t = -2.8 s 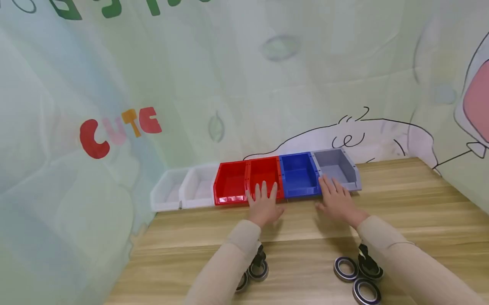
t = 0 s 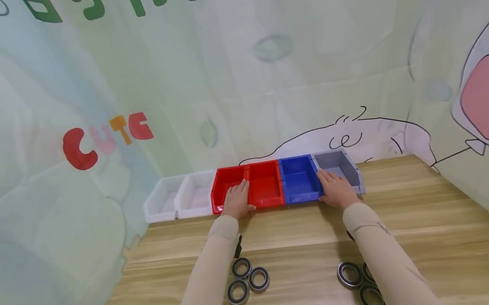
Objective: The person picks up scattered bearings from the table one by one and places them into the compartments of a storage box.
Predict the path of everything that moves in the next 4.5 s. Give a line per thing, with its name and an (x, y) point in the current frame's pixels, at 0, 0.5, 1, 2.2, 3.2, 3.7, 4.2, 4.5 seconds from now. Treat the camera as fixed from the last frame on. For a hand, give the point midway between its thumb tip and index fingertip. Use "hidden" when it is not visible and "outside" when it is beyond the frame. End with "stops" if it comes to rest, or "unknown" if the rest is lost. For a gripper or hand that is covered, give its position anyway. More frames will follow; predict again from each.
row of joined white, red, blue and grey storage bins: (255, 184) (257, 185) hidden (264, 190) (269, 193) (273, 195) (277, 196) (278, 195)

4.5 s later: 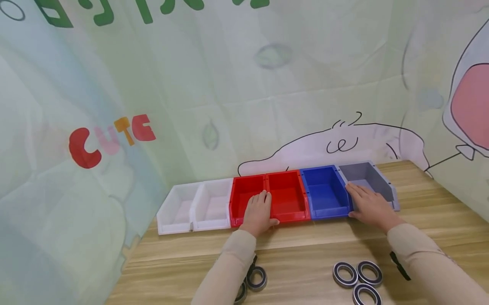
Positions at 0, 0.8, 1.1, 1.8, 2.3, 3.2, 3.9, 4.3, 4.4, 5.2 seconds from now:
row of joined white, red, blue and grey storage bins: (276, 197) (282, 197) (283, 197) (290, 199) (294, 201) (297, 203) stops
right hand: (337, 199) (345, 200) (347, 200) (355, 203) (360, 204) (367, 206) (366, 227) (353, 268) (352, 269) (354, 273)

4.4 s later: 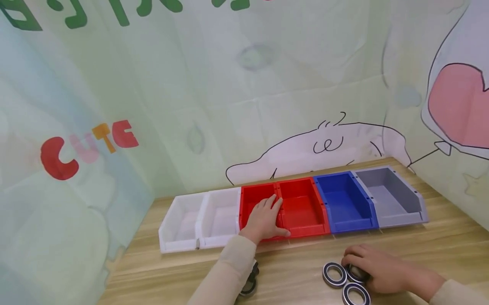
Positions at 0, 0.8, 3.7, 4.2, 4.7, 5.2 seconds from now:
large black and silver ball bearing: (358, 272) (360, 271) (379, 196) stops
right hand: (341, 270) (343, 273) (368, 189) (376, 203) (359, 228) (329, 255)

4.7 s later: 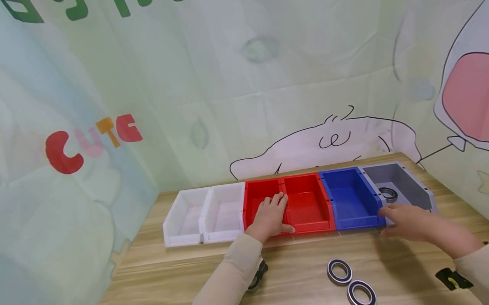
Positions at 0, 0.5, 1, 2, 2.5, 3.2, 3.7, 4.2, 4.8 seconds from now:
large black and silver ball bearing: (339, 271) (339, 271) (337, 276) (337, 269) (350, 245) (354, 217) (348, 204) (341, 200) (341, 200)
right hand: (365, 226) (334, 253) (318, 280) (321, 273) (334, 251) (337, 224) (333, 209) (326, 199) (326, 198)

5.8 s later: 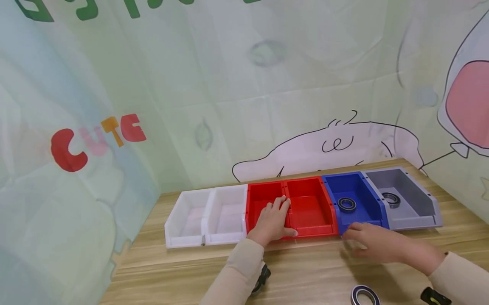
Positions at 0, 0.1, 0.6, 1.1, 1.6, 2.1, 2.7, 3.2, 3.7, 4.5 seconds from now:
large black and silver ball bearing: (365, 297) (365, 297) (362, 298) (361, 302) (354, 294) (324, 250) (310, 217) (304, 208) stops
right hand: (337, 246) (337, 255) (336, 303) outside (330, 304) (310, 257) (297, 223) (289, 212) (289, 208) (289, 205)

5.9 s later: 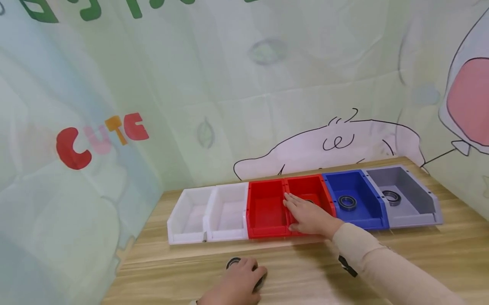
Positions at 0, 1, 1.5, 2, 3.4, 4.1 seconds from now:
small black and silver ball bearing: (258, 280) (258, 277) (256, 253) (260, 225) (275, 210) (277, 209)
left hand: (255, 284) (257, 278) (253, 252) (256, 224) (267, 211) (268, 208)

